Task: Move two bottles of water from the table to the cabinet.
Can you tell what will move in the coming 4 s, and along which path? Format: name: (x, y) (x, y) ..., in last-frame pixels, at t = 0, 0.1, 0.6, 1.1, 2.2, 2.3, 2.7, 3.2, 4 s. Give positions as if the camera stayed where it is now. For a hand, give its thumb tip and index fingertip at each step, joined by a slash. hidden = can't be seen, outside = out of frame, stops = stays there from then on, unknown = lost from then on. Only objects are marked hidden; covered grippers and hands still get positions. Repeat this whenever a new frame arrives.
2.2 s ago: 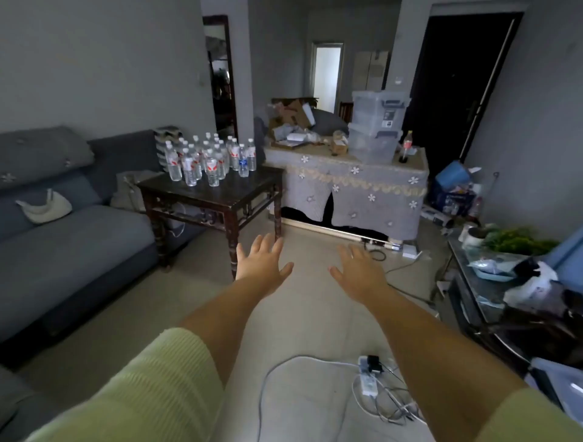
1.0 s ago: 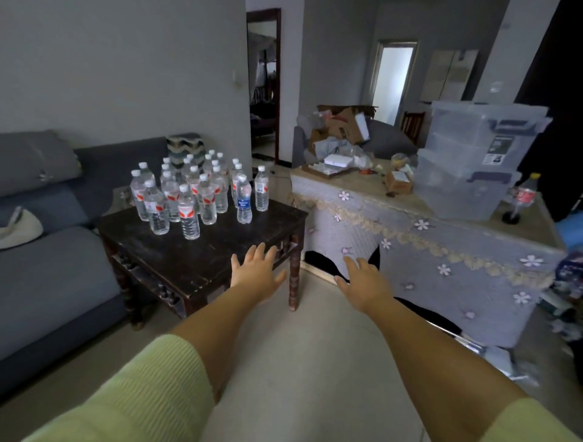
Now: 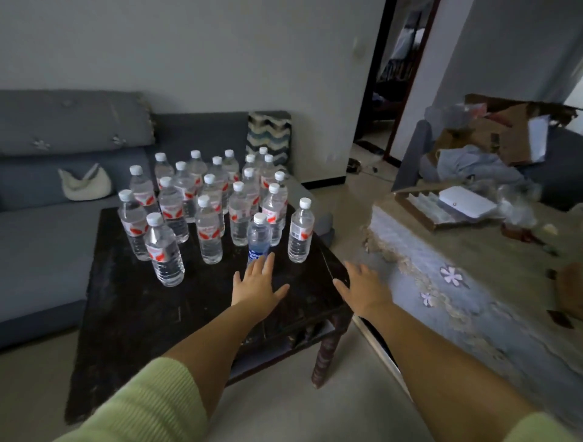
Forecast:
blue-label water bottle: (259, 239) (259, 239) (259, 239) (258, 239) (392, 246) (429, 264) outside hidden hidden
red-label water bottle: (301, 231) (301, 231) (301, 231) (295, 227) (451, 281) (493, 312) outside hidden hidden
left hand: (287, 282)/(270, 249) (279, 269)/(255, 238) (276, 258)/(244, 239) (269, 244)/(254, 238) (398, 259)/(396, 245) (429, 281)/(429, 266) outside unknown
right hand: (336, 278)/(346, 260) (325, 270)/(335, 252) (297, 252)/(320, 231) (285, 235)/(298, 224) (434, 280)/(460, 282) (469, 308)/(501, 317) outside unknown

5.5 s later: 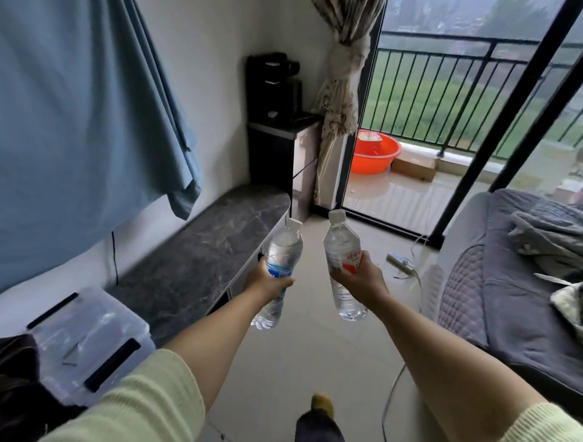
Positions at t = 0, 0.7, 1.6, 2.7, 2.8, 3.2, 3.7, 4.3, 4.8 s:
blue-label water bottle: (279, 272) (274, 196) (245, 161) (243, 178) (242, 177) (243, 169) (243, 169) (243, 169) hidden
red-label water bottle: (345, 266) (319, 185) (277, 154) (256, 174) (256, 174) (255, 169) (255, 169) (255, 169) hidden
left hand: (295, 279)/(280, 265) (285, 197)/(273, 192) (253, 160)/(244, 160) (249, 176)/(241, 177) (249, 176)/(243, 177) (248, 166)/(234, 166) (233, 123)/(223, 117) (219, 108)/(206, 105) (224, 137)/(213, 144)
right hand: (329, 268)/(348, 259) (310, 189)/(318, 184) (271, 156)/(278, 153) (251, 179)/(256, 175) (251, 179)/(256, 176) (253, 165)/(258, 158) (241, 123)/(239, 117) (227, 110)/(221, 108) (225, 136)/(213, 137)

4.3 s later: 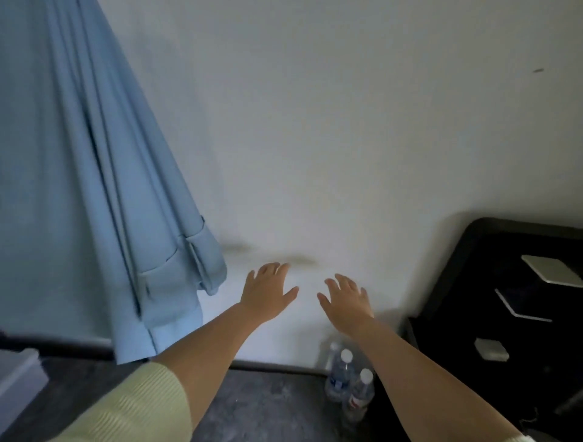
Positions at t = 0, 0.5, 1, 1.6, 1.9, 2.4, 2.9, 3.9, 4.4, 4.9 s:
left hand: (295, 285)/(285, 263) (113, 396)/(92, 386) unknown
right hand: (320, 292)/(326, 277) (172, 374)/(178, 346) outside unknown

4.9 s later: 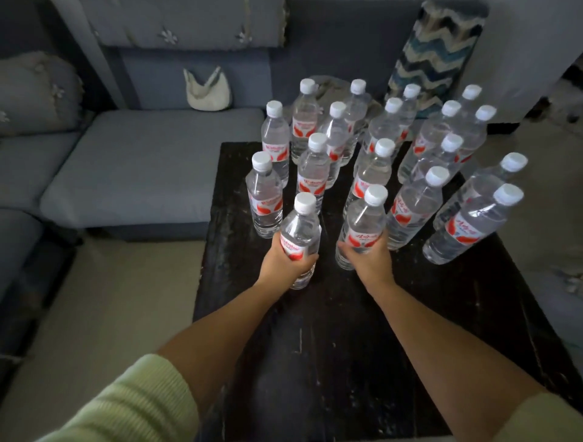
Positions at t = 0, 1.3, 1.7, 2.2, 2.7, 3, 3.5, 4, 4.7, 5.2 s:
red-label water bottle: (299, 242) outside outside hidden hidden hidden hidden hidden hidden hidden
red-label water bottle: (361, 230) outside hidden hidden hidden hidden hidden hidden hidden hidden
left hand: (317, 257)/(292, 229) outside/(529, 432) unknown
right hand: (337, 245)/(369, 221) outside unknown

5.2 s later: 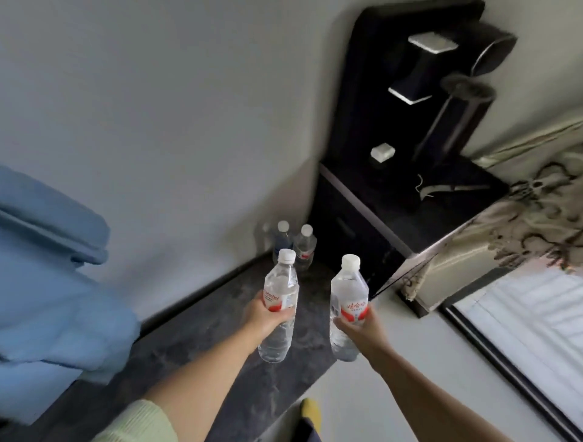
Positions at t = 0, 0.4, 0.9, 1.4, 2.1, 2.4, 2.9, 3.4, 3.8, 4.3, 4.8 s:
red-label water bottle: (279, 306) (294, 271) (297, 263) (297, 263) (300, 264) (300, 264) (300, 264) hidden hidden hidden hidden
red-label water bottle: (349, 307) (332, 274) (326, 261) (324, 264) (325, 263) (325, 263) (325, 263) hidden hidden hidden hidden
left hand: (297, 309)/(282, 296) (306, 282)/(292, 273) (307, 271)/(293, 257) (310, 273)/(288, 258) (289, 184)/(275, 160) (260, 149)/(246, 129) (235, 195)/(208, 181) outside unknown
right hand: (329, 320)/(345, 306) (320, 285)/(330, 277) (312, 271)/(324, 261) (316, 275)/(333, 257) (304, 184)/(315, 163) (290, 159)/(298, 137) (263, 183)/(255, 167) outside/(49, 415) unknown

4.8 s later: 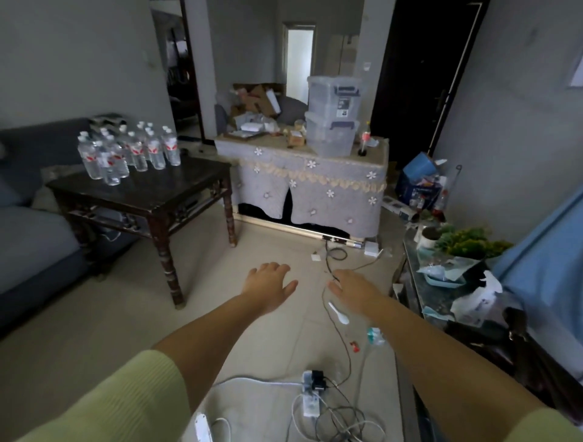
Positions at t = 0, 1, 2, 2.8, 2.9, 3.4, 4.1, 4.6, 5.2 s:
red-label water bottle: (106, 164) (106, 164) (106, 164) (106, 164) (106, 164) (107, 166) (139, 165) (200, 149) (286, 153)
red-label water bottle: hidden (118, 158) (118, 158) (118, 158) (118, 158) (117, 158) (160, 156) (225, 146) (307, 157)
left hand: (295, 281)/(287, 269) (232, 187)/(227, 189) (160, 159)/(153, 163) (121, 166)/(100, 167) (120, 167)/(100, 168) (118, 168)/(101, 169) (147, 167)/(134, 168) (206, 153)/(199, 150) (289, 156)/(289, 156)
right hand: (328, 281)/(333, 275) (254, 190)/(258, 188) (180, 156)/(181, 158) (131, 165)/(132, 161) (127, 166)/(127, 160) (116, 166)/(115, 161) (156, 163)/(158, 157) (219, 152)/(226, 149) (299, 160)/(312, 161)

